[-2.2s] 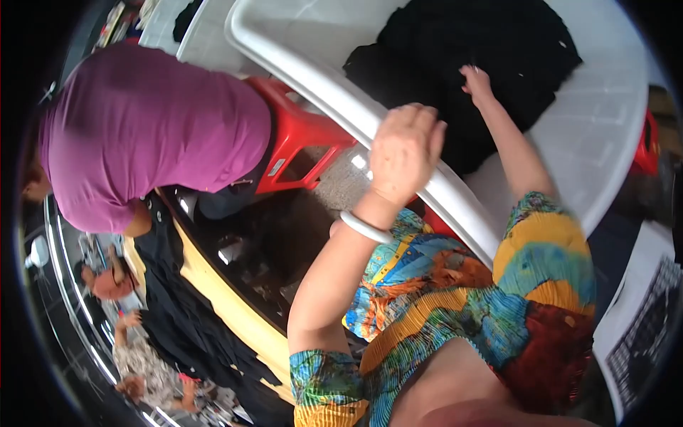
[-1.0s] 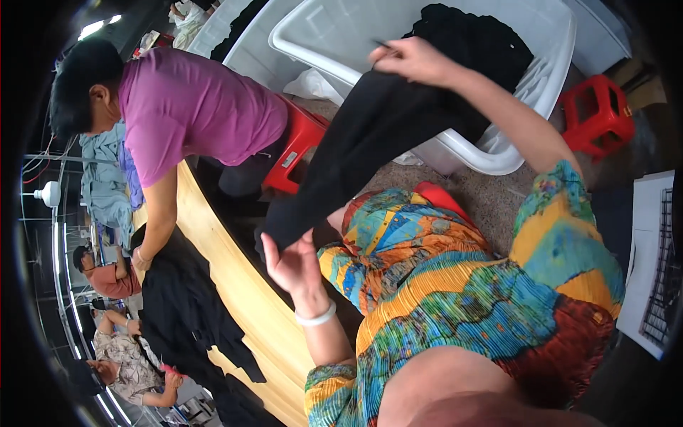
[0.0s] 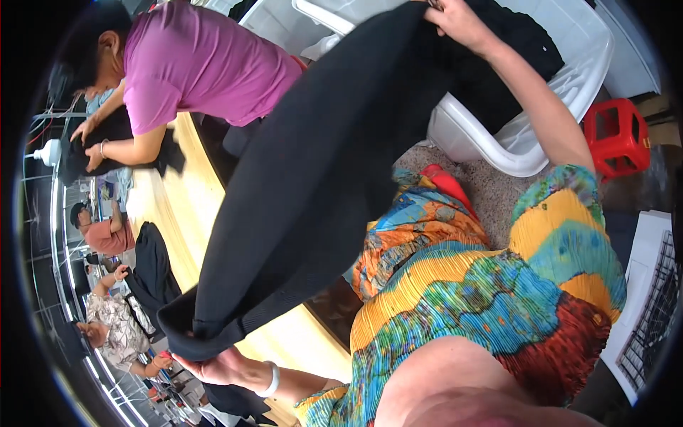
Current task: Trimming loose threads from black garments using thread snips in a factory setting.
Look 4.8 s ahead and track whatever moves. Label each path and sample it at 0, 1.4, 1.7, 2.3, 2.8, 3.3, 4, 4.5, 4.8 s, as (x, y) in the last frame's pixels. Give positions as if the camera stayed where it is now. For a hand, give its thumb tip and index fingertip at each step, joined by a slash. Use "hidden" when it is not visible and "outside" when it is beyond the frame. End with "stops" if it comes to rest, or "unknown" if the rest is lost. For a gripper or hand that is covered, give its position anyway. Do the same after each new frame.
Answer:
black buttoned cardigan: (320, 176) (303, 279) (257, 325) (297, 346) (304, 333) (266, 367) (280, 356) (279, 358) (276, 360)
metal thread snips: (433, 4) (333, 214) (273, 143) (275, 285) (277, 264) (282, 269) (291, 278) (277, 326) (275, 336)
left hand: (176, 356)/(172, 335) (249, 319)/(249, 293) (209, 396)/(193, 379) (319, 402)/(320, 403) (281, 358)/(288, 346) (206, 406)/(206, 410) (282, 363)/(270, 354) (292, 378)/(279, 367) (298, 364)/(289, 362)
right hand: (418, 14)/(414, 8) (335, 233)/(311, 222) (268, 172)/(256, 163) (283, 295)/(266, 286) (280, 266)/(261, 263) (208, 347)/(201, 339) (294, 290)/(287, 286) (284, 340)/(277, 337) (284, 351)/(276, 346)

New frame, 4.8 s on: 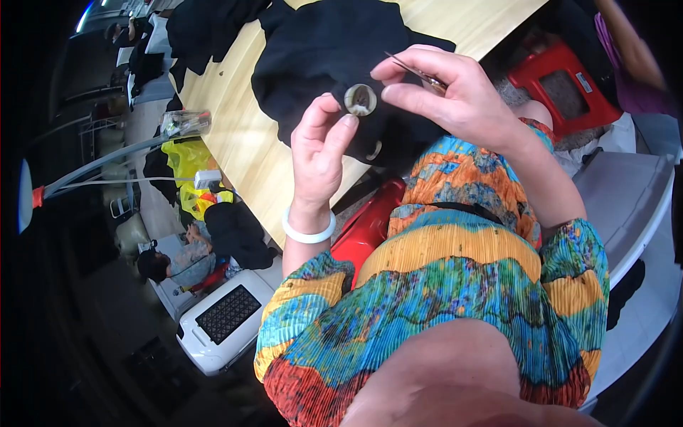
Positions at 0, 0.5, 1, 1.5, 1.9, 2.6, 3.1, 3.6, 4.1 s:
black buttoned cardigan: (341, 75) (333, 68) (340, 71) (346, 60) (336, 58) (329, 59) (335, 49) (349, 51) (350, 50)
metal thread snips: (420, 75) (394, 97) (411, 52) (409, 51) (403, 68) (398, 81) (418, 75) (379, 86) (378, 84)
left hand: (352, 118)/(352, 102) (377, 115)/(370, 106) (360, 106)/(332, 74) (366, 104)/(333, 72) (372, 102)/(343, 67) (378, 100)/(376, 80) (385, 89)/(385, 84) (346, 76)/(349, 77) (349, 72)/(352, 74)
right hand: (393, 96)/(387, 75) (382, 103)/(379, 82) (384, 76)/(387, 76) (380, 75)/(384, 71) (380, 78)/(381, 64) (378, 85)/(381, 76) (395, 80)/(398, 55) (394, 96)/(396, 78) (385, 90)/(393, 80)

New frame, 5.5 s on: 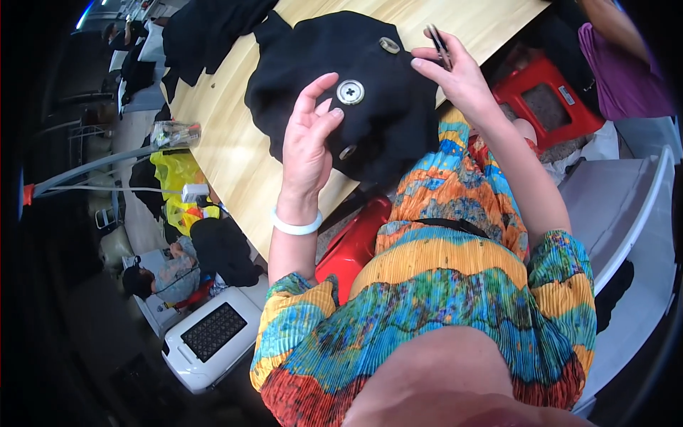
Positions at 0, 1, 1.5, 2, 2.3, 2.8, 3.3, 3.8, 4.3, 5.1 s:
black buttoned cardigan: (347, 94) (335, 84) (345, 92) (346, 101) (349, 97) (340, 94) (331, 90) (335, 91) (335, 86) (346, 84)
metal thread snips: (440, 48) (408, 95) (425, 74) (396, 62) (411, 25) (414, 53) (404, 89) (411, 96) (439, 92) (470, 89)
left hand: (341, 112)/(334, 76) (370, 106)/(363, 81) (343, 116)/(339, 89) (364, 128)/(324, 92) (341, 125)/(341, 104) (346, 117)/(349, 87) (378, 119)/(377, 80) (359, 103)/(361, 74) (365, 122)/(343, 112) (281, 40)/(285, 28)
right hand: (410, 61)/(422, 33) (389, 107)/(395, 75) (397, 82)/(399, 66) (379, 77)/(374, 51) (374, 31)/(364, 0) (392, 61)/(386, 42) (384, 102)/(392, 61) (390, 100)/(392, 68) (354, 81)/(358, 47) (454, 98)/(453, 89)

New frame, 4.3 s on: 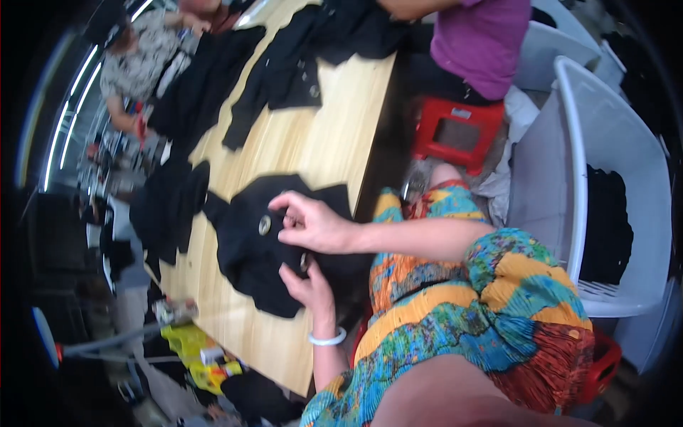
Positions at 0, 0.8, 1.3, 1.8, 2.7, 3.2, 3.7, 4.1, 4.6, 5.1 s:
black buttoned cardigan: (277, 240) (285, 235) (289, 230) (276, 236) stops
metal thread snips: (346, 208) (373, 186) (394, 201) (373, 196) (393, 220) (401, 228) (388, 218) (314, 166) (312, 197) (325, 214)
left hand: (310, 256)/(293, 256) (225, 219)/(224, 207) (272, 223)/(267, 219) (315, 238)/(305, 229) (393, 233)/(378, 230) (405, 236)/(400, 236) (390, 222)/(386, 225) (323, 169)/(318, 179) (314, 196)/(311, 195) (324, 215)/(320, 213)
right hand: (284, 235)/(275, 209) (365, 201)/(361, 193) (389, 209)/(388, 209) (372, 197)/(369, 204) (461, 212)/(469, 204) (452, 226)/(454, 223) (432, 214)/(436, 211) (420, 235)/(426, 237) (428, 231)/(437, 239) (405, 228)/(415, 233)

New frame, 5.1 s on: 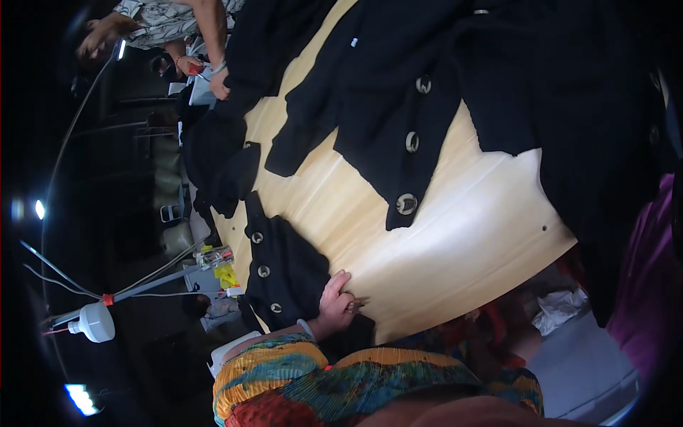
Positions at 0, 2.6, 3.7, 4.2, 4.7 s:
metal thread snips: (356, 303) hidden hidden hidden (300, 361)

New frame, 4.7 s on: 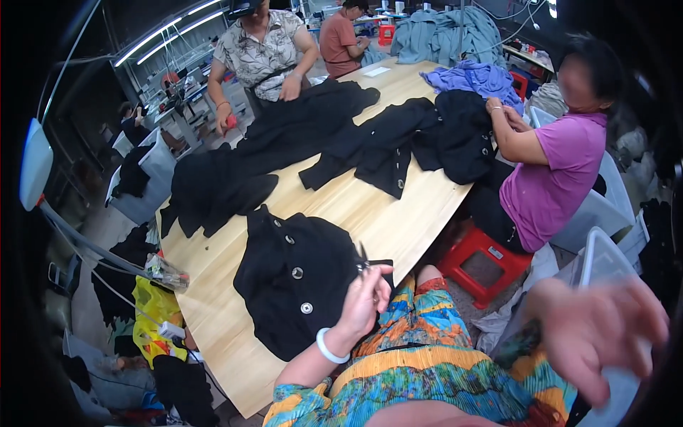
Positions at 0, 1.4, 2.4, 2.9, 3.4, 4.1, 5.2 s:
black buttoned cardigan: (299, 280) (299, 280) (299, 280) (299, 280) (315, 287) (318, 288) (339, 280)
metal thread snips: (364, 262) hidden hidden hidden hidden (438, 280) (359, 244)
left hand: (368, 269)/(385, 272) (388, 298)/(387, 301) (422, 329)/(422, 324) (377, 322)/(378, 311) (289, 242)/(279, 237) (309, 237)/(313, 213) (329, 255)/(326, 230)
right hand: (581, 395)/(614, 377) (450, 306)/(453, 304) (430, 299)/(429, 305) (432, 295)/(427, 302) (431, 298)/(426, 306) (429, 281)/(419, 286) (369, 254)/(371, 238)

